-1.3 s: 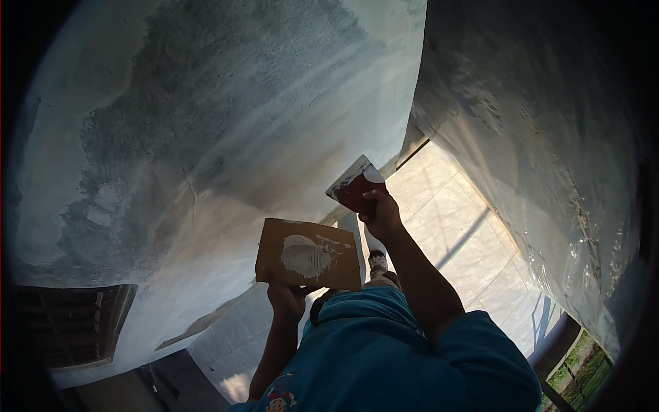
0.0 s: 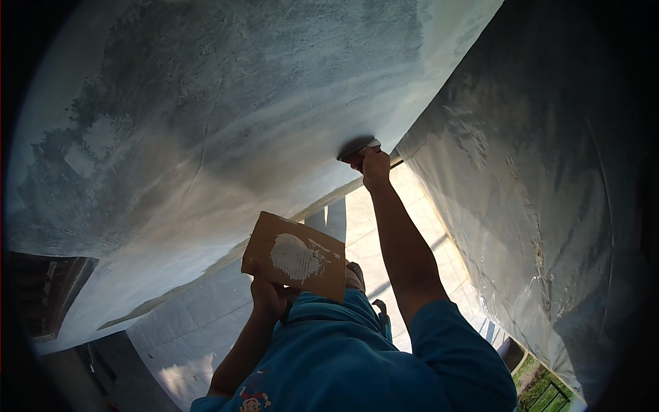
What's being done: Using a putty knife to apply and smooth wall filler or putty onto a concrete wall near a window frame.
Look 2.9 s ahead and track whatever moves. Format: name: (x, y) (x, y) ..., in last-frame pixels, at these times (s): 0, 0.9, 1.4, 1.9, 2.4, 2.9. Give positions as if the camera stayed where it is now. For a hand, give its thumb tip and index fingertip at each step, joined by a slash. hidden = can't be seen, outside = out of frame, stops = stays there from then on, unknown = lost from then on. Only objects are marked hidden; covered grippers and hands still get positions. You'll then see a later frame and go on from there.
red putty scraper: (358, 154) (347, 165) (372, 174) (387, 185) (380, 207) (378, 208)
brown cardboard palette with putty: (295, 256) (310, 242) (327, 234) (343, 223) (354, 223) (360, 227)
left hand: (251, 261)/(276, 254) (261, 245)/(286, 241) (281, 236)/(302, 232) (297, 223)/(321, 221) (312, 220)/(338, 221) (320, 215)/(343, 220)
right hand: (361, 149)/(359, 148) (350, 164)/(349, 162) (382, 178)/(379, 175) (396, 191)/(392, 180) (392, 213)/(382, 205) (385, 215)/(377, 208)

